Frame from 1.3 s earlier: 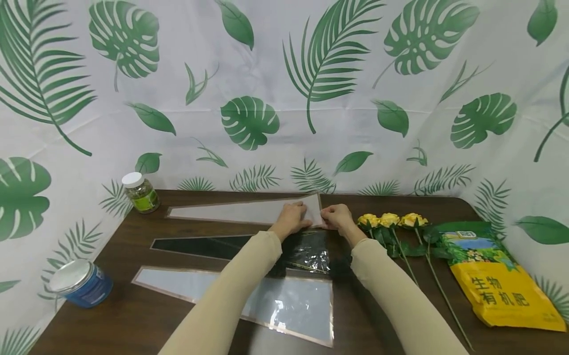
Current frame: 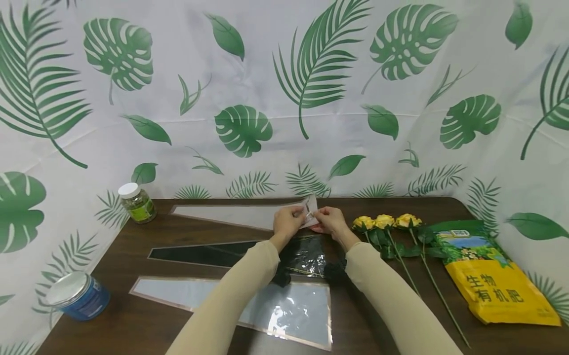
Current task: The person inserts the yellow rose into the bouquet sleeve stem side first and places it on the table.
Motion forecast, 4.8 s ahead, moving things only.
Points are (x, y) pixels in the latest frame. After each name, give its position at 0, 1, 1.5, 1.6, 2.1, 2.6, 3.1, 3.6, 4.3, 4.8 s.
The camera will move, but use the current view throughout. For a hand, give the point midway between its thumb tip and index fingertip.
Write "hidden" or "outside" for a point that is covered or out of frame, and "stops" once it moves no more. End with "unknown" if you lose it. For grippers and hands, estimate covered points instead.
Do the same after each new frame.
yellow rose with long stem: (369, 242) (369, 242) (369, 242) (369, 242) (369, 242) (376, 266) (369, 264) (359, 257) (381, 189) (373, 194)
right hand: (317, 214) (320, 212) (337, 195) (351, 196) (389, 262) (377, 270) (373, 267) (359, 253) (375, 187) (363, 194)

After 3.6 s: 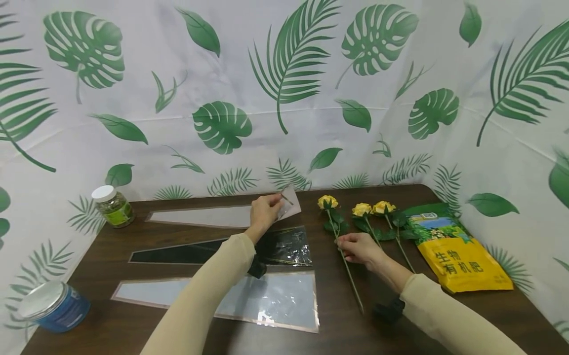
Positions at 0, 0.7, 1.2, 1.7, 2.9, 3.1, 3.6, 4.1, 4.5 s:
pale pink bouquet sleeve: (228, 216) (232, 217) (233, 216) (235, 216) stops
yellow rose with long stem: (339, 242) (357, 178) (351, 182) (331, 193) (308, 202) (301, 205) (300, 207) (297, 209) (291, 211)
left hand: (286, 198) (288, 201) (291, 201) (293, 199) (299, 199) stops
right hand: (340, 241) (352, 178) (341, 185) (322, 195) (321, 193) (316, 199) (335, 191) (333, 190) (325, 193)

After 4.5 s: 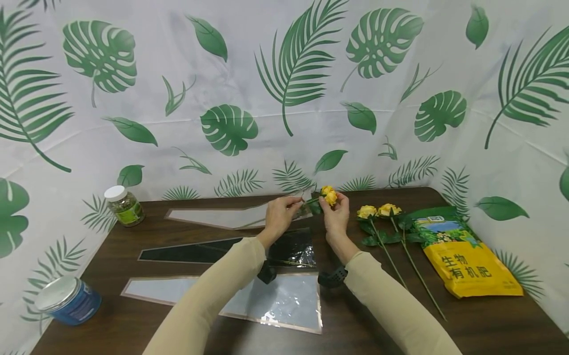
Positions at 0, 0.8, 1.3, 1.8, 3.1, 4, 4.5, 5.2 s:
yellow rose with long stem: (293, 210) (292, 210) (295, 209) (286, 211) (278, 215) (275, 215) (266, 215) (260, 216)
left hand: (305, 201) (307, 197) (305, 198) (308, 198) (306, 199) (288, 210) (285, 209) (276, 213)
right hand: (330, 195) (328, 195) (332, 196) (325, 198) (319, 206) (314, 206) (312, 206) (310, 208)

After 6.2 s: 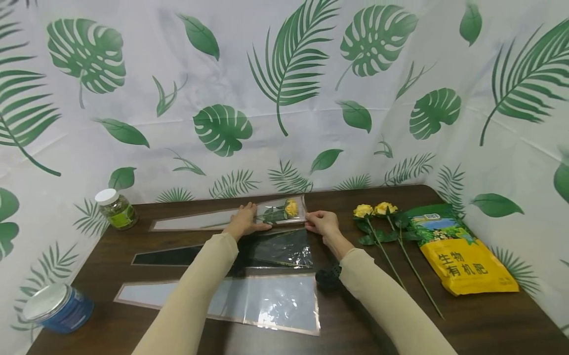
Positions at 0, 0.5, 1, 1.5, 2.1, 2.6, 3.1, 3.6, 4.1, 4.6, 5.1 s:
black bouquet sleeve: (244, 252) (244, 252) (244, 252) (230, 253) (226, 256) (226, 256) (228, 255) (233, 252) (235, 247) (231, 249) (224, 248)
left hand: (266, 215) (274, 212) (295, 246) (295, 247) (295, 247) (296, 242) (300, 241) (299, 236) (294, 228) stops
right hand: (308, 215) (319, 222) (312, 248) (309, 253) (309, 246) (307, 246) (306, 243) (306, 238) (307, 236) (360, 225) (376, 245)

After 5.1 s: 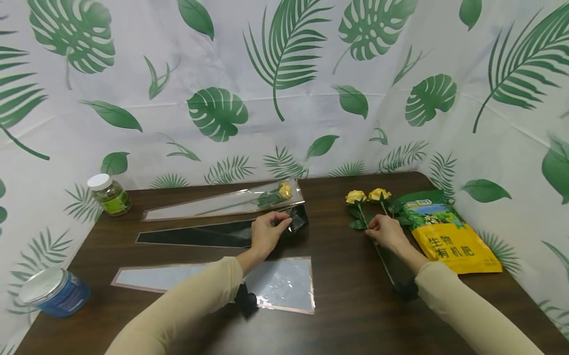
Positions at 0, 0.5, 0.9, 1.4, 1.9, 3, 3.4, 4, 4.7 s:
black bouquet sleeve: (226, 234) (226, 234) (227, 233) (231, 233) (231, 232) (239, 229) stops
yellow rose with long stem: (370, 231) (359, 198) (367, 188) (361, 191) (352, 192) (335, 201) (320, 207) (318, 207) (303, 213)
left hand: (293, 217) (292, 216) (293, 217) (297, 216) (297, 214) (303, 211) stops
right hand: (370, 231) (365, 191) (372, 184) (365, 188) (359, 186) (336, 197) (332, 200) (342, 196) (330, 203)

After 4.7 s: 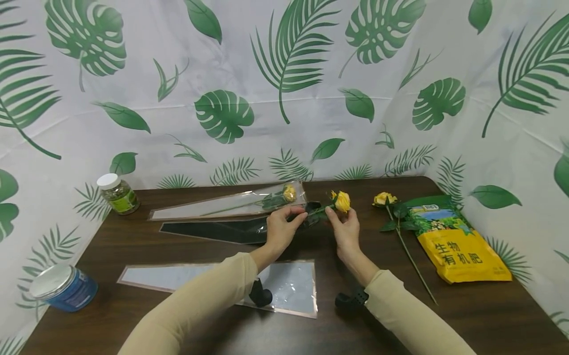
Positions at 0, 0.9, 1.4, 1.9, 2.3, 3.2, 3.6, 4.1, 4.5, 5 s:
black bouquet sleeve: (244, 232) (242, 230) (240, 230) (239, 233) (238, 235) (234, 235) (230, 240) (231, 235) stops
yellow rose with long stem: (307, 216) (295, 220) (288, 221) (286, 220) (284, 223) (269, 231) (266, 235) (264, 234) (260, 231) (261, 231)
left hand: (308, 211) (308, 210) (309, 210) (305, 212) (295, 220) (290, 224) (290, 229) (287, 230) (282, 227) (296, 270)
right hand: (335, 206) (335, 208) (322, 216) (324, 214) (324, 216) (316, 223) (317, 225) (321, 237) (329, 235) (331, 265)

